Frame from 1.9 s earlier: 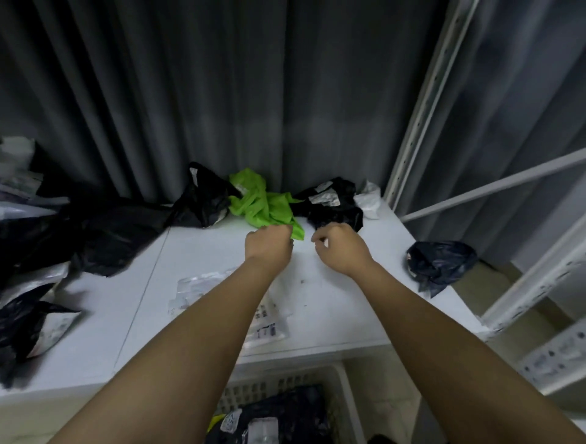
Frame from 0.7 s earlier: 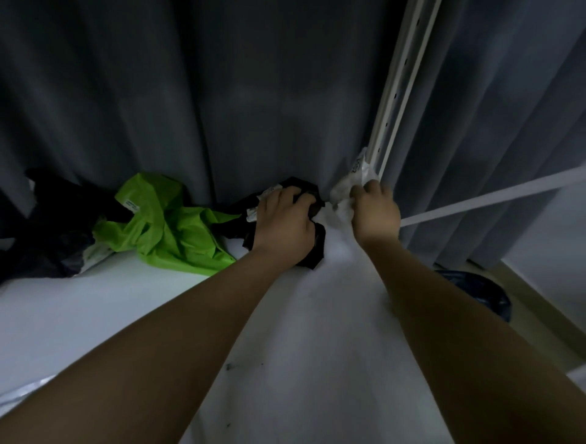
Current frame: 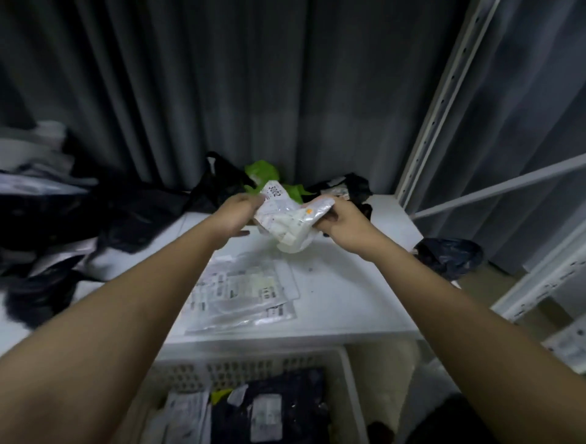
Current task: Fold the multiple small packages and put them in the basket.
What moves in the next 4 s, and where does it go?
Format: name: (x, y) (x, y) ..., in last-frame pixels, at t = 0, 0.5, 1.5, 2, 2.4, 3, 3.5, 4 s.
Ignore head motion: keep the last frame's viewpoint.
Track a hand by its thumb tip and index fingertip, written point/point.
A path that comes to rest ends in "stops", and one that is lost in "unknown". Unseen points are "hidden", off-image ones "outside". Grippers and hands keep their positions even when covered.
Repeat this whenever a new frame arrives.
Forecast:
white plastic package labeled 3002: (290, 218) (221, 266) (219, 273) (229, 270) (234, 275) (233, 276) (225, 274) (224, 273)
left hand: (264, 194)/(268, 203) (201, 242)/(193, 252) (202, 258)/(200, 262) (225, 258)/(228, 247) (237, 275)/(235, 257) (237, 278)/(239, 262) (236, 281)/(236, 263) (231, 275)/(230, 261)
right hand: (311, 221)/(306, 210) (259, 243)/(246, 256) (253, 257)/(252, 270) (261, 265)/(266, 280) (264, 265)/(267, 273) (259, 267)/(268, 257) (234, 271)/(236, 260) (234, 280)/(237, 263)

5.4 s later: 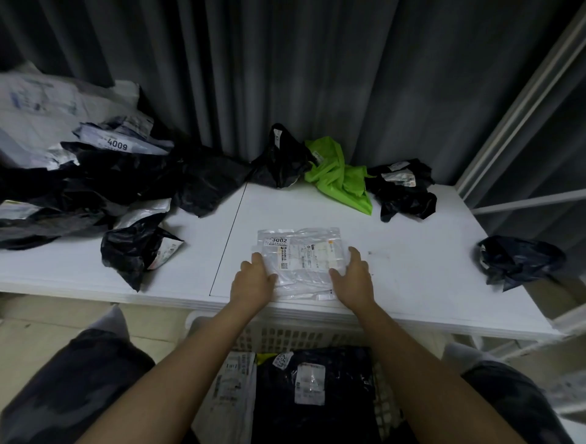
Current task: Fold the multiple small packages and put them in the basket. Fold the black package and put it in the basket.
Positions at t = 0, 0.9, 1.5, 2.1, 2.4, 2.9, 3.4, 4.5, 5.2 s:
white plastic package labeled 3002: (300, 255) (305, 254) (299, 257) (303, 258) (303, 268) (288, 336) (257, 379) (242, 414) (241, 403)
stack of flat translucent packages: (302, 287) (302, 287) (302, 287) (302, 287) (315, 301) (288, 392) (240, 437) (235, 428) (233, 431)
left hand: (274, 273)/(258, 259) (299, 253)/(292, 232) (302, 255)/(293, 234) (301, 258)/(294, 237) (297, 269)/(293, 246) (284, 342)/(251, 270) (248, 386)/(233, 360) (225, 377)/(197, 364) (225, 361)/(220, 369)
right hand: (331, 268)/(350, 247) (321, 253)/(322, 238) (304, 258)/(306, 241) (327, 250)/(344, 234) (321, 270)/(335, 267) (304, 346)/(302, 310) (283, 371)/(289, 355) (249, 389)/(270, 366) (252, 355)/(261, 365)

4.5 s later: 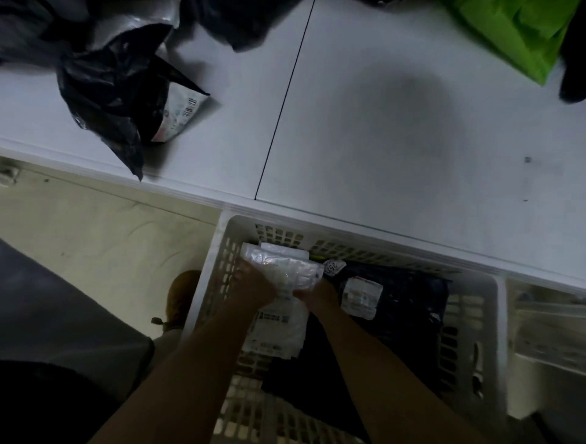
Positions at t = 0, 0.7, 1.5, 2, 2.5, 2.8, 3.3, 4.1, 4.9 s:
stack of flat translucent packages: (275, 320) (275, 333) (246, 283) stops
black package with white and red label: (126, 96) (126, 96) (123, 83) (175, 82) (320, 38) (412, 64) (408, 115) (393, 120) (383, 130)
left hand: (266, 278)/(235, 258) (271, 275)/(264, 281) (164, 81)/(83, 21) (113, 58)/(99, 32) outside (390, 19)/(392, 14) (385, 78)/(394, 77) (341, 89)/(340, 96) (322, 88)/(322, 96)
right hand: (293, 294)/(316, 271) (305, 274)/(319, 292) (203, 94)/(216, 107) (223, 68)/(229, 84) outside/(354, 2) (517, 18)/(466, 33) (458, 136)/(473, 72) (503, 118)/(507, 133) (488, 133)/(490, 126)

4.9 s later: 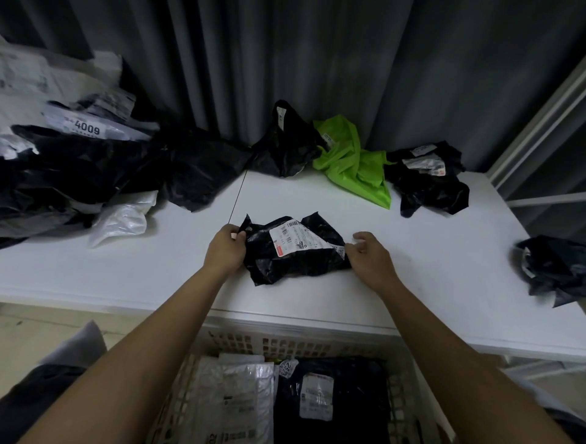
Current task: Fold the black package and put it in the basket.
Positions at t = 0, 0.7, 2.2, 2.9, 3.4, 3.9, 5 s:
black package with white and red label: (293, 247) (297, 257) (301, 267) (299, 269) (301, 270) (301, 271) (304, 279)
left hand: (242, 230)/(245, 234) (292, 245)/(282, 222) (284, 262)/(272, 237) (286, 262)/(267, 229) (287, 309)/(281, 262) (256, 305)/(257, 293) (277, 283)/(269, 276)
right hand: (347, 243)/(352, 239) (299, 249)/(298, 225) (291, 277)/(304, 248) (293, 260)/(310, 232) (333, 317)/(323, 287) (371, 325)/(354, 303) (342, 292)/(341, 290)

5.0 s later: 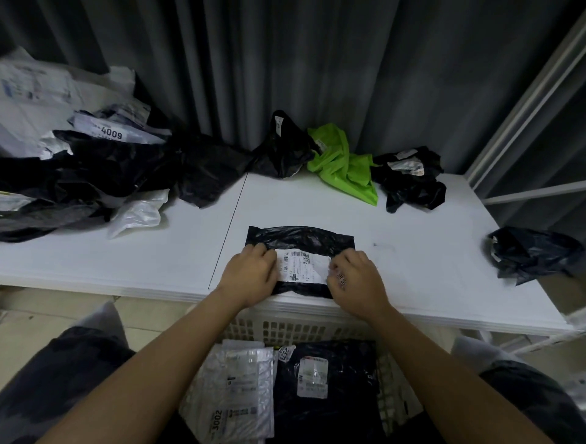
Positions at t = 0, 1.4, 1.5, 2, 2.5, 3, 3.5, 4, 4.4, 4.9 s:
black package with white and red label: (300, 262) (301, 267) (301, 267) (299, 289) (267, 343) (235, 391) (235, 397) (239, 392) stops
left hand: (277, 264)/(269, 260) (299, 252)/(296, 231) (292, 247)/(280, 224) (262, 281)/(261, 276) (244, 302)/(243, 291) (204, 344)/(224, 328) (205, 348)/(217, 339) (192, 311)/(193, 308) (133, 231)/(135, 231) (136, 233)/(134, 213)
right hand: (333, 272)/(333, 272) (296, 257)/(304, 236) (305, 257)/(315, 237) (322, 291)/(336, 263) (293, 344)/(288, 332) (253, 377)/(255, 368) (248, 377)/(255, 380) (222, 319)/(229, 319) (165, 232)/(175, 234) (159, 221)/(162, 230)

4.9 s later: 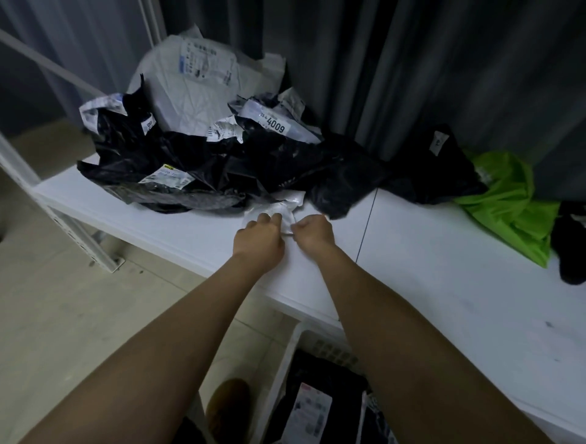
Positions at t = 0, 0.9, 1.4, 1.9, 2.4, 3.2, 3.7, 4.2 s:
small white package labeled 3021: (277, 212) (457, 305) (456, 312) (439, 304) (448, 307) (458, 319) (454, 323) (441, 376)
left hand: (275, 236)/(274, 212) (416, 288)/(413, 252) (451, 301)/(453, 275) (434, 309)/(435, 283) (437, 296)/(429, 267) (483, 318)/(464, 280) (475, 318)/(466, 281) (422, 335)/(419, 330)
right hand: (293, 226)/(293, 236) (490, 335)/(482, 333) (471, 293)/(469, 272) (447, 306)/(438, 278) (458, 299)/(464, 274) (506, 314)/(507, 289) (490, 323)/(487, 298) (447, 369)/(456, 351)

